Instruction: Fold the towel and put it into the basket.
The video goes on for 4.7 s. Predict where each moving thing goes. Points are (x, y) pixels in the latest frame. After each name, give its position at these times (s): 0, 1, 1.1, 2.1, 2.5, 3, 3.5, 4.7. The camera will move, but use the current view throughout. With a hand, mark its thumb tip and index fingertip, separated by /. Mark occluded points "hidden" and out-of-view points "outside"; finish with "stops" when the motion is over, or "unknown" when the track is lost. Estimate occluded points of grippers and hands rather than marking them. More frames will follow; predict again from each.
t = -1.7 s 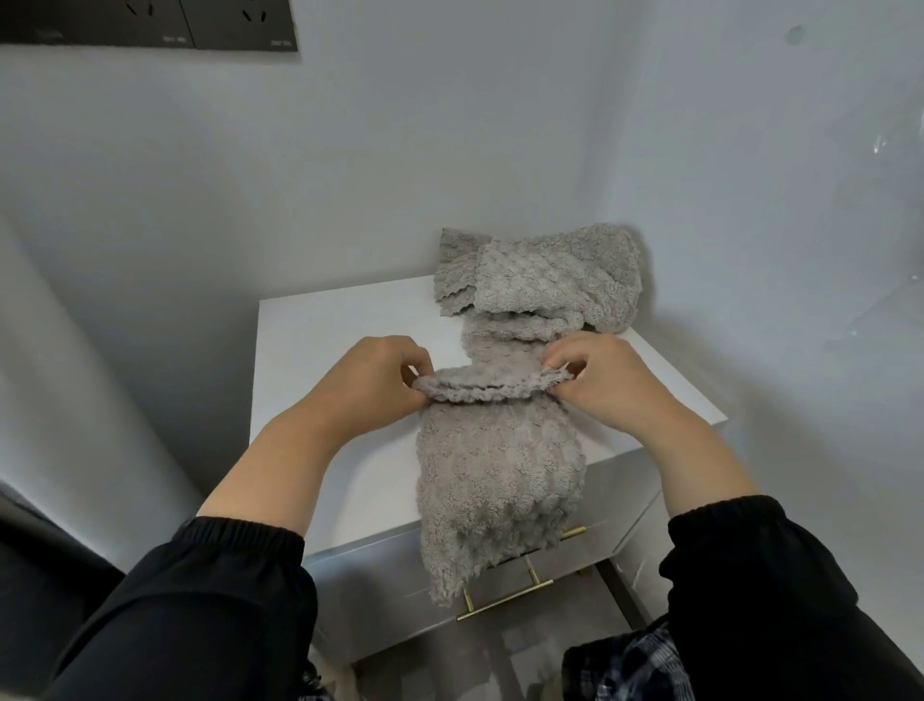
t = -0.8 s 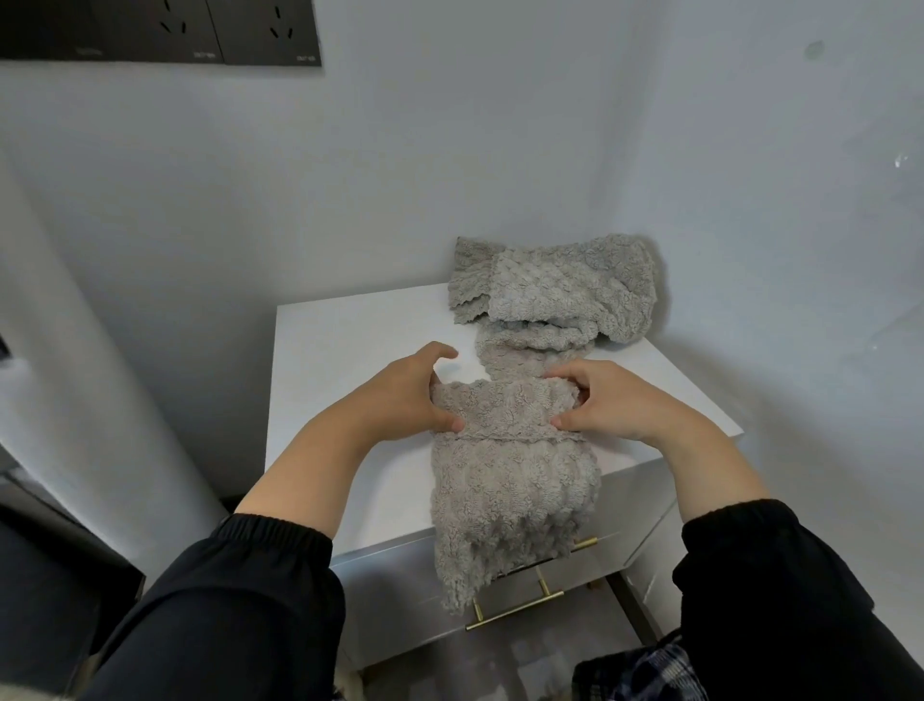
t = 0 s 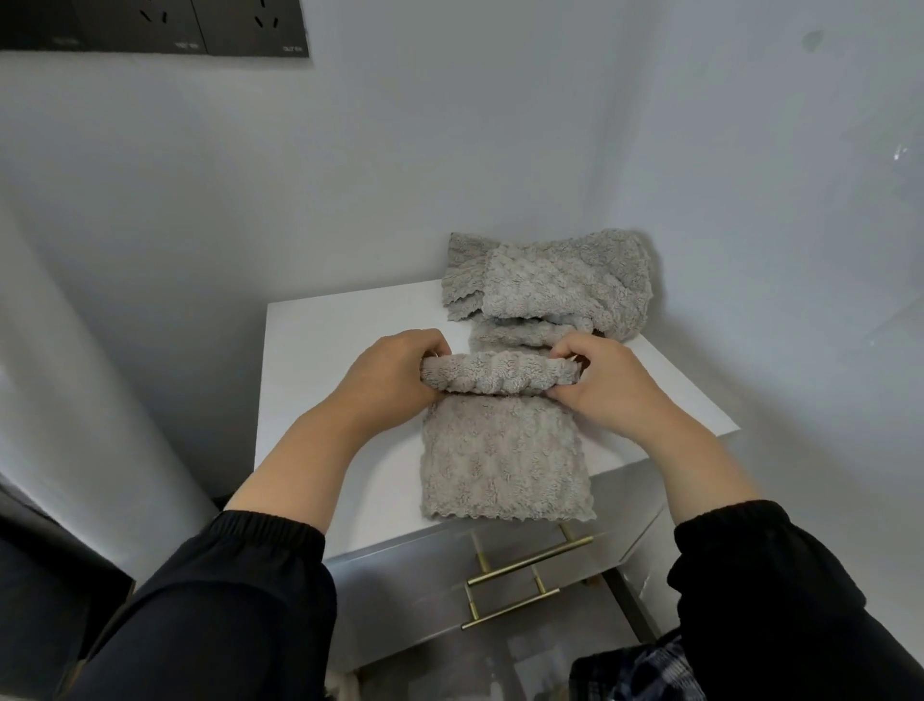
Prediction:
gray textured towel: (505, 431) (504, 444) (504, 414) (513, 415) (549, 397) outside outside outside
left hand: (439, 390)/(446, 372) (455, 410)/(458, 386) (454, 391)/(455, 368) (493, 427)/(482, 372) (530, 408)/(506, 389) (921, 575)/(868, 517) outside outside
right hand: (542, 391)/(546, 369) (532, 407)/(528, 374) (535, 382)/(537, 353) (530, 417)/(542, 378) (552, 387)/(567, 372) outside outside outside

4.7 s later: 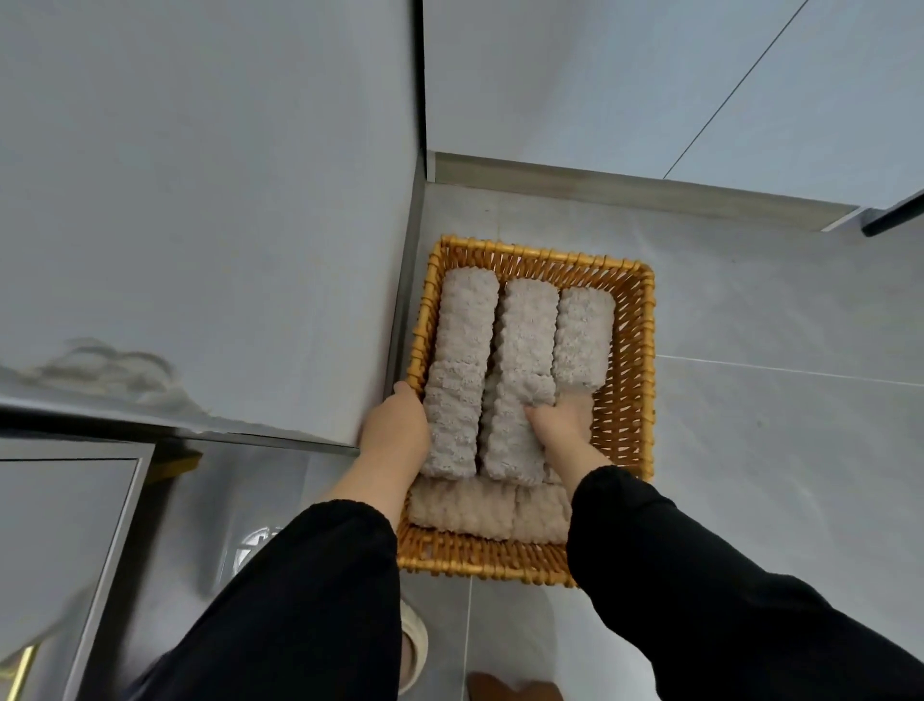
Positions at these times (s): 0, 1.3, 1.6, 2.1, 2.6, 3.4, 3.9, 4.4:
gray textured towel: (515, 426) (514, 449) (514, 449) hidden hidden hidden hidden hidden
left hand: (410, 411)/(408, 403) (472, 313)/(454, 236) (575, 251)/(553, 8) unknown
right hand: (527, 402)/(532, 394) (539, 325)/(554, 284) (669, 195)/(718, 63) unknown

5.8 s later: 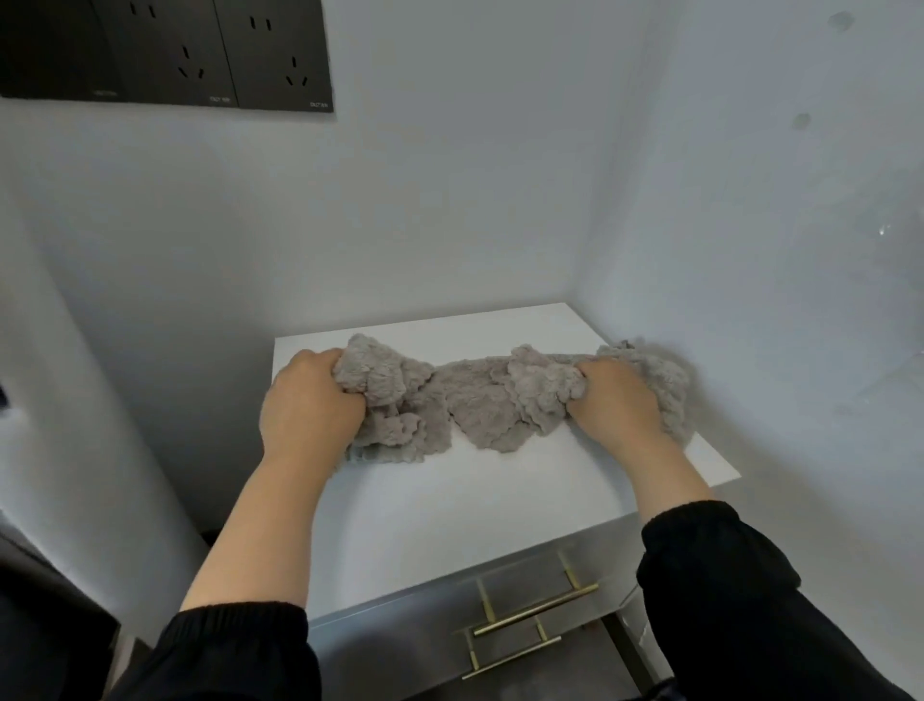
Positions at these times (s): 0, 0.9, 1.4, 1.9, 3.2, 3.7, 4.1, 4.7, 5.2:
gray textured towel: (387, 405) (504, 412) (479, 473) (473, 502) (480, 471) (484, 486) (481, 481) (500, 403) (505, 432)
gray textured towel: (647, 382) (563, 341) stops
gray textured towel: (498, 396) (457, 311) stops
left hand: (336, 389)/(348, 389) (427, 363)/(433, 354) (345, 377)/(357, 371) (393, 429)/(395, 396) (467, 436)/(451, 403) (389, 383)/(382, 354) (353, 403)/(338, 410) (382, 330)/(400, 335) (367, 420)/(384, 411)
right hand: (578, 386)/(574, 395) (542, 369)/(558, 403) (532, 397)/(482, 414) (525, 493)/(524, 450) (592, 397)/(605, 423) (554, 374)/(565, 362) (581, 374)/(590, 394) (611, 319)/(603, 321) (626, 411)/(627, 405)

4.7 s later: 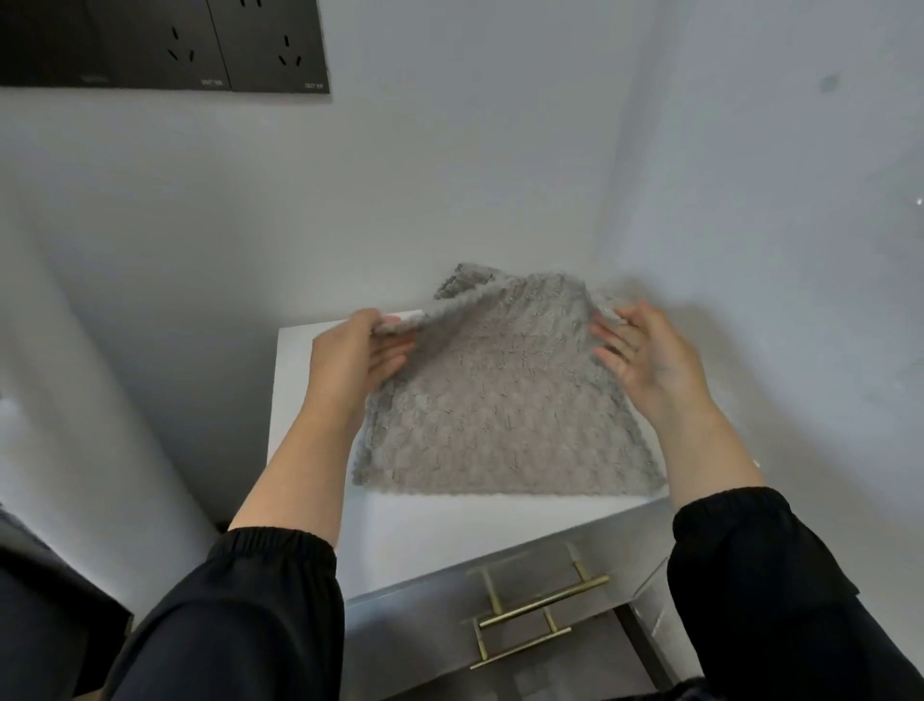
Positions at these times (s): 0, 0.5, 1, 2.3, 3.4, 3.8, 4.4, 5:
gray textured towel: (505, 393) (511, 424) (503, 433) (538, 488) (516, 478) (516, 488) (520, 494) (512, 457)
left hand: (383, 319)/(401, 324) (369, 411)/(386, 403) (355, 451)/(379, 451) (514, 404)/(483, 385) (463, 370)/(453, 379) (451, 416)/(441, 377) (469, 409)/(453, 411) (435, 400)/(460, 374)
right hand: (622, 304)/(613, 307) (638, 400)/(638, 394) (648, 453)/(636, 454) (608, 393)/(588, 363) (559, 365)/(557, 368) (555, 410)/(560, 402) (551, 426)/(546, 383) (564, 401)/(555, 382)

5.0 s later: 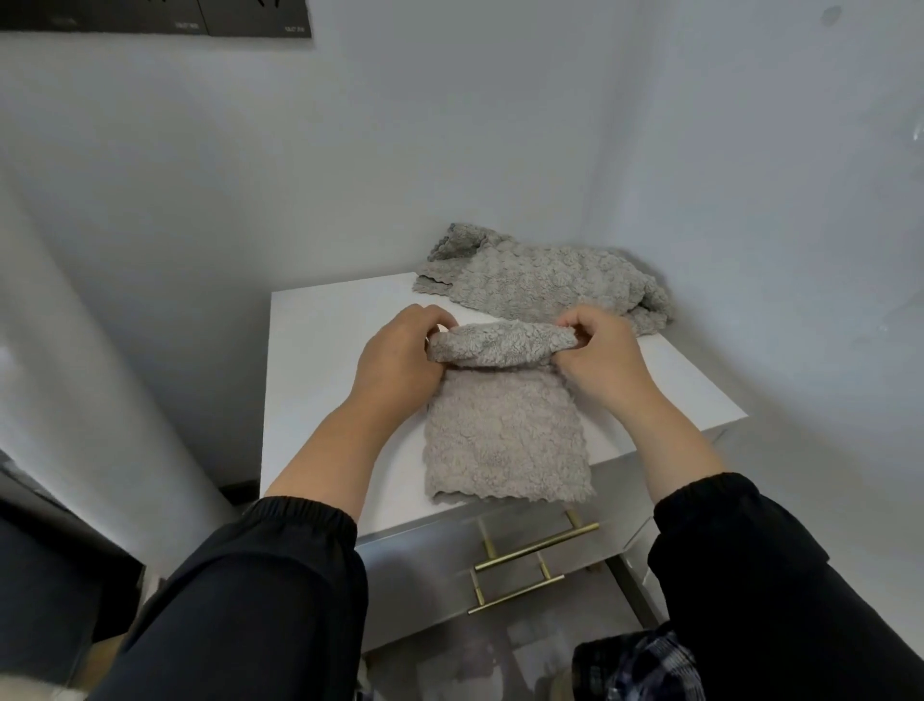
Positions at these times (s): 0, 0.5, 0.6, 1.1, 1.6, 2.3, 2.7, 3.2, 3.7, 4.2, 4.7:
gray textured towel: (505, 411) (507, 425) (507, 426) (508, 426) (502, 401) (507, 389) (509, 399) (508, 406) (552, 379) (898, 486) outside
left hand: (429, 356)/(454, 330) (443, 343)/(446, 365) (465, 351)/(449, 369) (458, 387)/(448, 350) (445, 379)/(433, 360) (428, 372)/(445, 364) (468, 358)/(444, 382) (483, 420)/(463, 355) (536, 396)/(509, 379) (845, 518)/(809, 478) outside
right hand: (557, 356)/(547, 337) (552, 350)/(553, 373) (534, 356)/(552, 379) (534, 391)/(538, 348) (542, 383)/(539, 363) (556, 390)/(549, 363) (540, 369)/(553, 386) (530, 421)/(541, 354) (550, 377)/(579, 344) (873, 448)/outside outside

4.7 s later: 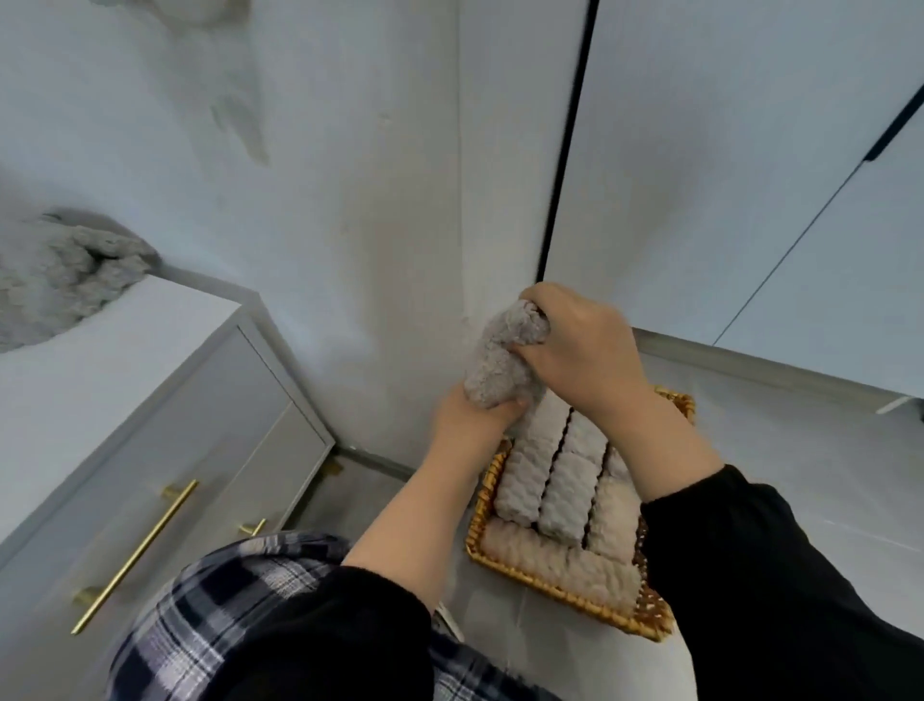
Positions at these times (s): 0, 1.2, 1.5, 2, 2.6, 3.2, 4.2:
gray textured towel: (505, 357) (627, 511) (621, 519) (625, 508) (624, 469) (646, 475) hidden
left hand: (526, 394)/(514, 388) (515, 453)/(507, 447) (502, 458)/(500, 456) (502, 456)/(501, 455) (512, 428)/(506, 424) (577, 364)/(586, 321) outside
right hand: (505, 339)/(520, 309) (642, 490)/(637, 489) (639, 500)/(643, 500) (607, 505)/(621, 482) (609, 469)/(617, 453) (673, 373)/(678, 352) outside

